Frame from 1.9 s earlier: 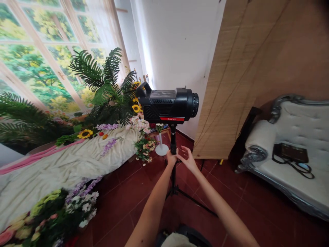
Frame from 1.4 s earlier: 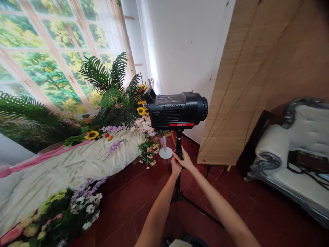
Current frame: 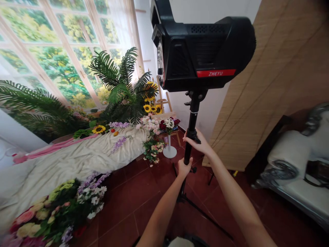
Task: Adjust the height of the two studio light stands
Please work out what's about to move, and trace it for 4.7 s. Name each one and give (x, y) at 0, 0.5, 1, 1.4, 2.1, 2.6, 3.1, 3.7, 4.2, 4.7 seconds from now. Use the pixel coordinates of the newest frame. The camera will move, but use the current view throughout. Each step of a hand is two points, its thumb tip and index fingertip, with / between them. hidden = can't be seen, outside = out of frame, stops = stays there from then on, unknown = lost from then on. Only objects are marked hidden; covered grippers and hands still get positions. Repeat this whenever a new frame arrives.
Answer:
right hand: (184, 138)/(187, 135) (187, 141)/(190, 133) (192, 177)/(190, 178) (195, 173)/(194, 167) (195, 173)/(196, 168) (196, 170)/(196, 175) (195, 167)/(197, 174) (195, 170)/(193, 168) (195, 166)/(193, 167) (195, 166)/(192, 170)

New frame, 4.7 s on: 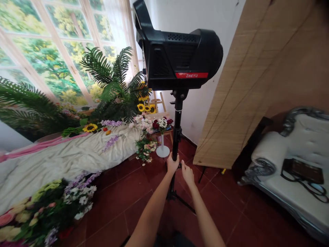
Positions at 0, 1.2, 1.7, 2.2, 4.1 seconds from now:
light stand with black ZHEYU studio light: (178, 105) (168, 186) hidden hidden hidden
left hand: (179, 155)/(178, 155) outside unknown
right hand: (182, 162)/(180, 166) (123, 240)/outside unknown

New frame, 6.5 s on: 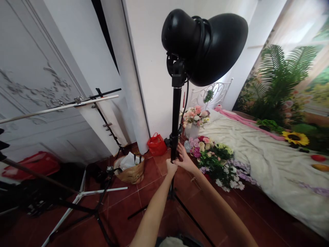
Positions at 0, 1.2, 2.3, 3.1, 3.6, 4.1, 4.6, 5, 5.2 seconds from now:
light stand with black dome lamp: (176, 104) (179, 105) (176, 138) (176, 138) (175, 138) stops
left hand: (178, 160)/(177, 163) (178, 160)/(177, 164) (178, 171)/(175, 165) stops
right hand: (174, 162)/(179, 144) (167, 136)/(173, 131) (169, 156)/(172, 153) (176, 169)/(176, 164) (179, 173)/(176, 172) (179, 166)/(176, 162) (180, 166)/(178, 165) (176, 161)/(178, 166) (178, 163)/(178, 164)

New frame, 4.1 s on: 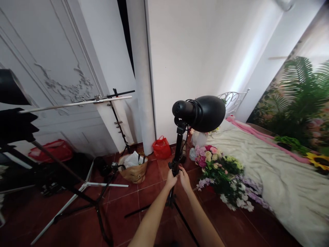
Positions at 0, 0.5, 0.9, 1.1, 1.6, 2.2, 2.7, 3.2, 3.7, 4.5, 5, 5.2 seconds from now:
right hand: (180, 170)/(179, 166) (182, 170)/(180, 169) (179, 165)/(180, 170) (180, 167)/(180, 167) (184, 172)/(180, 166) (182, 172)/(181, 169) (184, 169)/(180, 168) (181, 164)/(180, 169) (206, 233)/(204, 234) unknown

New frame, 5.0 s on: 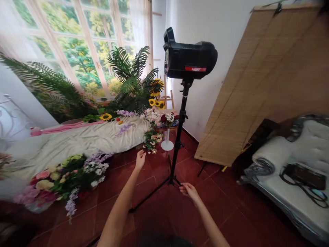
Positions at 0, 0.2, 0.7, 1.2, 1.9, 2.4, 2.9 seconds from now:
right hand: (183, 183)/(182, 185) (186, 177)/(185, 179) (182, 163)/(180, 165) (184, 151)/(183, 153) (184, 139)/(181, 146) (183, 140)/(186, 143) (181, 140)/(183, 144)

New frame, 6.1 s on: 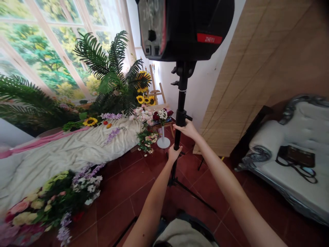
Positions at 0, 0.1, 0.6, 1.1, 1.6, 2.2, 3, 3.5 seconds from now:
light stand with black ZHEYU studio light: (183, 84) (182, 87) (180, 118) (180, 124) stops
right hand: (174, 125)/(176, 126) (174, 128)/(176, 128) (174, 143)/(176, 141) (175, 147)/(178, 145) (185, 156)/(184, 152) (186, 152)/(185, 152) (185, 152)/(185, 158) (186, 152)/(187, 159)

